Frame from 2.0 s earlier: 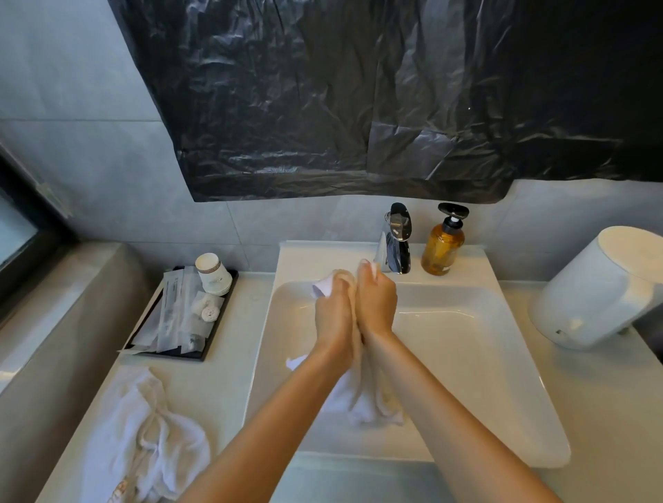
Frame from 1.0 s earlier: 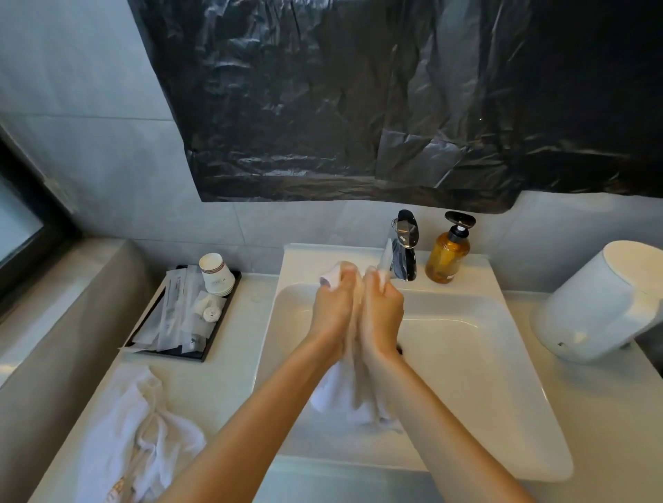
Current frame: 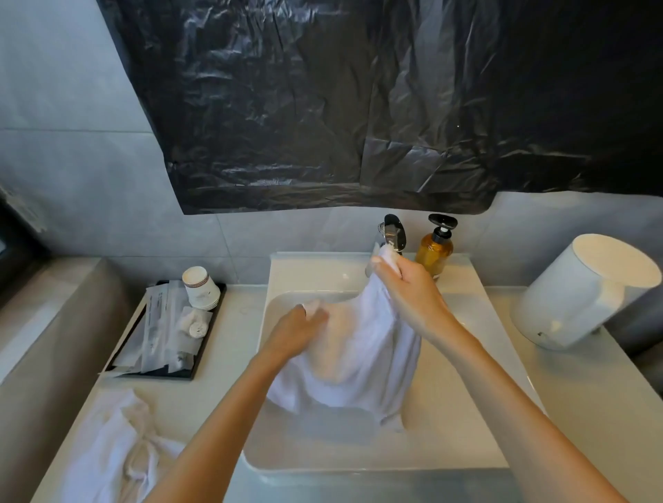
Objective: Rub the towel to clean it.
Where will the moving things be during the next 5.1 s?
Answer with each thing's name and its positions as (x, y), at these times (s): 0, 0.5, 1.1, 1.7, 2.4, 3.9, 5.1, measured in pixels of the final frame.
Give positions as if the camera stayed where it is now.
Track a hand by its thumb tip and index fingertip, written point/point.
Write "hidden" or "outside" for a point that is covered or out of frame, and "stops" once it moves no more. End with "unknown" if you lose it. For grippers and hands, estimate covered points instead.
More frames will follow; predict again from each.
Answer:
white towel: (357, 355) (373, 341) (383, 306) (386, 396) (384, 391) (380, 389) (384, 380)
left hand: (326, 306)/(315, 322) (364, 278)/(348, 302) (310, 230)/(296, 261) (380, 272)/(401, 300) (380, 282)/(394, 305) (362, 269)/(388, 294) (363, 267)/(387, 287)
right hand: (373, 258)/(387, 283) (381, 251)/(403, 262) (457, 250)/(463, 270) (403, 277)/(388, 295) (403, 268)/(385, 288) (388, 263)/(383, 290) (382, 255)/(377, 275)

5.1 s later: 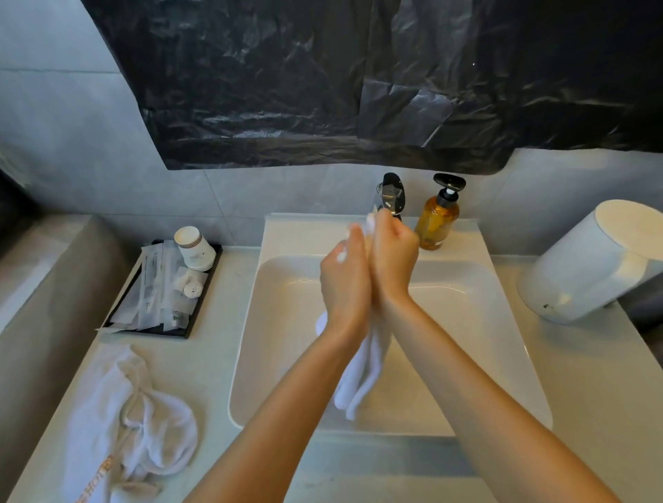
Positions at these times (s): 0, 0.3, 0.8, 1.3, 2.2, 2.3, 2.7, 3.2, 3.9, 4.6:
white towel: (367, 351) (378, 351) (346, 356) (369, 356) (360, 354) (351, 360) (341, 354) (372, 358) (348, 364) (349, 365)
left hand: (351, 230)/(376, 253) (350, 240)/(377, 263) (320, 233)/(336, 245) (346, 242)/(368, 266) (362, 233)/(381, 253) (347, 226)/(364, 248) (323, 230)/(339, 247) (367, 244)/(388, 263) (334, 236)/(351, 256) (331, 227)/(347, 249)
right hand: (374, 218)/(366, 240) (381, 203)/(368, 237) (343, 229)/(336, 267) (378, 215)/(370, 244) (396, 200)/(374, 231) (382, 210)/(362, 245) (348, 233)/(344, 270) (394, 219)/(384, 241) (363, 233)/(344, 263) (357, 228)/(347, 265)

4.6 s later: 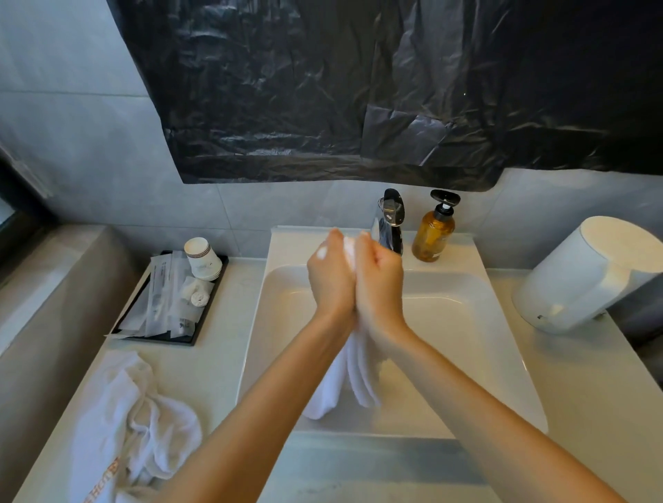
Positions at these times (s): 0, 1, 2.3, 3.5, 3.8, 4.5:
white towel: (354, 361) (359, 355) (345, 333) (346, 364) (340, 371) (355, 372)
left hand: (338, 234)/(353, 253) (343, 230)/(360, 249) (327, 212)/(339, 229) (332, 262)/(348, 278) (328, 277)/(345, 293) (348, 286)/(363, 300)
right hand: (361, 235)/(353, 268) (361, 229)/(362, 249) (356, 315)/(384, 313) (347, 271)/(347, 269) (340, 284)/(334, 295) (362, 278)/(357, 284)

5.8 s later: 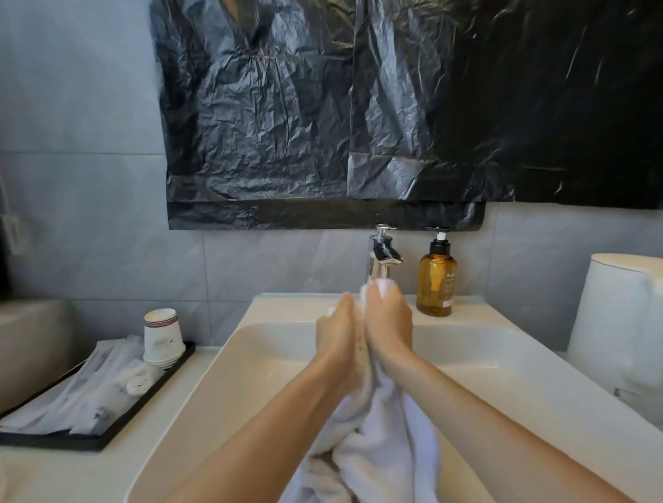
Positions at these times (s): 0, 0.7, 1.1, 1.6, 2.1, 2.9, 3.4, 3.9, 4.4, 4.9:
white towel: (375, 420) (360, 415) (357, 420) (361, 414) (355, 408) (358, 424) (349, 428) (362, 425) (360, 421) (353, 422)
left hand: (351, 302)/(363, 317) (349, 296)/(357, 307) (343, 291)/(357, 304) (342, 278)/(361, 297) (334, 278)/(352, 294) (343, 280)/(358, 301) (325, 279)/(342, 294) (346, 277)/(362, 299) (339, 280)/(352, 300) (329, 278)/(346, 293)
right hand: (371, 276)/(366, 287) (350, 277)/(357, 288) (335, 285)/(343, 288) (355, 274)/(359, 286) (346, 272)/(346, 284) (366, 278)/(365, 289) (339, 285)/(338, 291) (369, 271)/(363, 281) (367, 270)/(363, 277) (347, 281)/(344, 288)

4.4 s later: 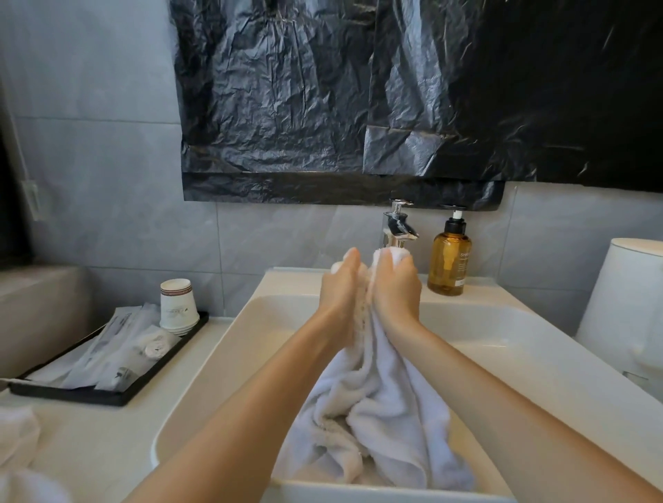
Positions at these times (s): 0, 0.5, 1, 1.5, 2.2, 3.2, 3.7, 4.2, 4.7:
white towel: (371, 389) (364, 389) (367, 390) (376, 389) (367, 389) (369, 387) (374, 389) (379, 369) (380, 361)
left hand: (354, 254)/(367, 273) (345, 251)/(361, 267) (350, 250)/(368, 267) (369, 256)/(367, 270) (348, 246)/(360, 262) (354, 253)/(366, 265) (369, 249)/(382, 271) (349, 245)/(364, 266) (281, 230)/(294, 236)
right hand: (383, 245)/(377, 252) (363, 254)/(359, 261) (367, 256)/(363, 266) (390, 250)/(382, 260) (358, 257)/(350, 265) (362, 243)/(357, 253) (383, 251)/(376, 264) (373, 242)/(368, 248) (373, 256)/(407, 249)

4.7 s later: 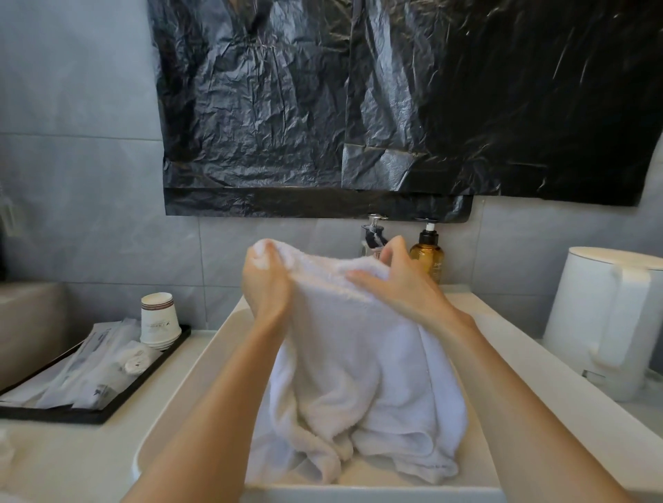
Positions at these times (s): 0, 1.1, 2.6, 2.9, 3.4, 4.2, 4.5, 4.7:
white towel: (357, 368) (357, 390) (349, 390) (347, 390) (348, 396) (350, 394) (340, 392) (347, 392)
left hand: (261, 244)/(274, 250) (334, 259)/(346, 285) (315, 257)/(324, 282) (310, 258)/(323, 287) (325, 279)/(328, 290) (319, 266)/(320, 276) (307, 263)/(316, 272) (324, 264)/(324, 277)
right hand: (349, 268)/(382, 262) (351, 265)/(351, 285) (343, 267)/(346, 282) (337, 270)/(343, 289) (328, 281)/(340, 304) (350, 266)/(349, 284) (331, 268)/(337, 291) (350, 268)/(352, 289)

